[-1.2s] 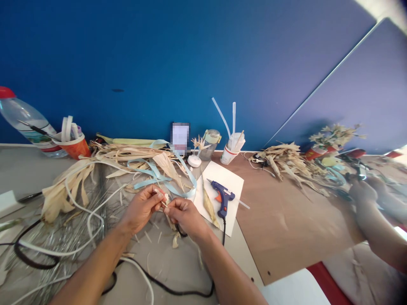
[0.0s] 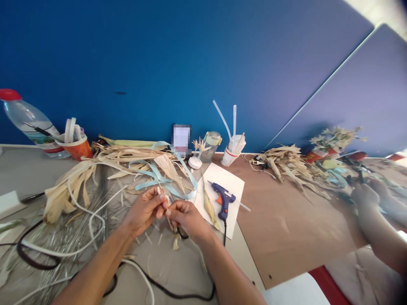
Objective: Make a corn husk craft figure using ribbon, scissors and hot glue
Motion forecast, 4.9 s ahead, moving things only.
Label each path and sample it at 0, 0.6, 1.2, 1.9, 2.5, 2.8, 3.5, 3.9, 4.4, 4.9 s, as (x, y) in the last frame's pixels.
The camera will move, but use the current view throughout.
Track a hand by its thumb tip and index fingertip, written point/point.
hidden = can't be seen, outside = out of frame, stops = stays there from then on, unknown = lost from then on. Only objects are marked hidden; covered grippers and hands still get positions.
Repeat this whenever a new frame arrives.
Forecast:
thin pale corn husk strip: (165, 208) (167, 209) (165, 210) (167, 209) (170, 199) (169, 200) (174, 201) (173, 204) (174, 205) (174, 209)
left hand: (167, 194)/(163, 198) (164, 194)/(163, 194) (165, 194)/(158, 198) (162, 193)/(165, 189) (162, 191)/(163, 186) (159, 189)/(159, 188) (173, 199)/(171, 199) (174, 205)/(173, 205) (174, 206)/(175, 206) (171, 210)/(172, 214)
right hand: (165, 211)/(171, 217) (167, 209)/(172, 213) (167, 210)/(171, 214) (170, 208)/(174, 213) (172, 204)/(175, 210) (172, 205)/(173, 211) (180, 200)/(174, 200) (178, 203)/(171, 205) (178, 206)/(174, 207) (180, 211)/(177, 213)

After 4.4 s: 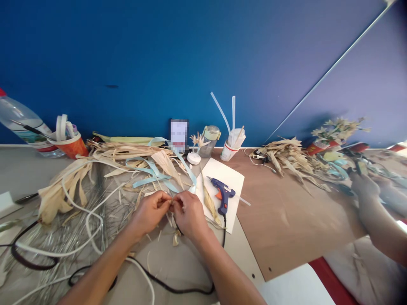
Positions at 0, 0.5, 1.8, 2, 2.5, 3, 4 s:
thin pale corn husk strip: (172, 202) (172, 206) (171, 203) (169, 202) (169, 196) (171, 181) (127, 174)
left hand: (172, 203)/(174, 203) (169, 207)/(171, 211) (171, 203)/(171, 206) (170, 201)/(170, 203) (154, 183)/(151, 186) (133, 179)/(129, 180) (123, 176)/(119, 177)
right hand: (177, 202)/(172, 204) (179, 208)/(176, 210) (177, 204)/(174, 206) (176, 206)/(173, 207) (182, 199)/(184, 203) (222, 183)/(224, 191) (234, 183)/(234, 186)

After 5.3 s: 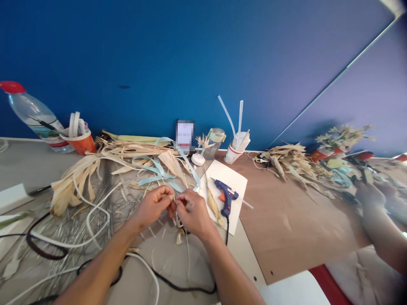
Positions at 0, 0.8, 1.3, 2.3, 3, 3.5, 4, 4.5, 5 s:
thin pale corn husk strip: (176, 202) (176, 202) (174, 202) (145, 179) (149, 181) (159, 187) (171, 195) (173, 191) (169, 196)
left hand: (176, 197)/(174, 199) (178, 198)/(175, 200) (176, 201)/(172, 204) (132, 175)/(127, 175) (145, 179)/(142, 177) (153, 185)/(152, 180) (161, 189)/(161, 186) (163, 187)/(168, 180) (164, 187)/(161, 189)
right hand: (180, 201)/(175, 205) (179, 198)/(176, 201) (179, 201)/(175, 203) (226, 179)/(228, 182) (212, 181)/(210, 180) (236, 186)/(235, 177) (178, 199)/(172, 194) (181, 195)/(176, 198) (176, 199)/(172, 204)

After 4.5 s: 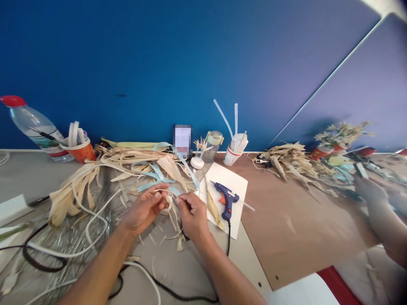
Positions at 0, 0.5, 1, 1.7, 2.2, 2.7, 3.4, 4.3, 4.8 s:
thin pale corn husk strip: (172, 197) (168, 201) (167, 206) (171, 202) (170, 206) (171, 207) (170, 206) (171, 207) (174, 203)
left hand: (161, 193)/(166, 186) (162, 192)/(160, 194) (164, 193)/(157, 198) (162, 193)/(161, 190) (165, 191)/(158, 197) (166, 193)/(166, 191) (166, 192)/(163, 192) (171, 195)/(164, 201) (176, 206)/(170, 211)
right hand: (179, 200)/(175, 203) (175, 204)/(171, 210) (172, 207)/(169, 212) (177, 204)/(174, 209) (177, 206)/(173, 211) (176, 207)/(173, 211) (176, 208)/(173, 212) (177, 207)/(174, 211) (178, 208)/(173, 202)

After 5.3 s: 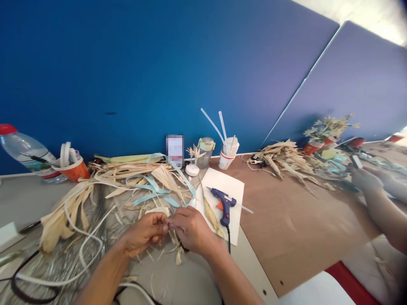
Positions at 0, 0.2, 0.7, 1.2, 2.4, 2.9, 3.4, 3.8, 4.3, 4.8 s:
left hand: (171, 225)/(167, 229) (171, 224)/(166, 227) (171, 226)/(168, 230) (174, 224)/(171, 225) (171, 220)/(168, 226) (174, 219)/(170, 225) (172, 220)/(170, 223) (171, 219)/(169, 221) (173, 223)/(172, 227) (172, 218)/(175, 223)
right hand: (173, 224)/(166, 226) (173, 223)/(167, 226) (173, 222)/(169, 227) (173, 216)/(175, 226) (176, 220)/(169, 221) (172, 213)/(178, 226) (176, 218)/(174, 225) (176, 222)/(174, 225) (177, 222)/(174, 224) (177, 219)/(173, 222)

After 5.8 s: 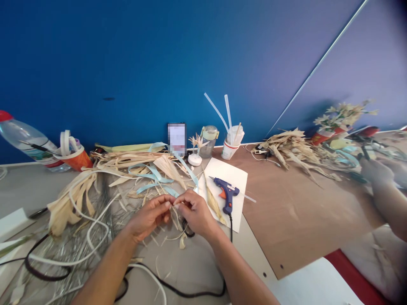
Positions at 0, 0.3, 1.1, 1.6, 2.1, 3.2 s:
left hand: (172, 203)/(175, 203) (175, 209)/(176, 210) (174, 206)/(168, 214) (172, 205)/(169, 212) (174, 206)/(174, 197) (173, 199)/(170, 210)

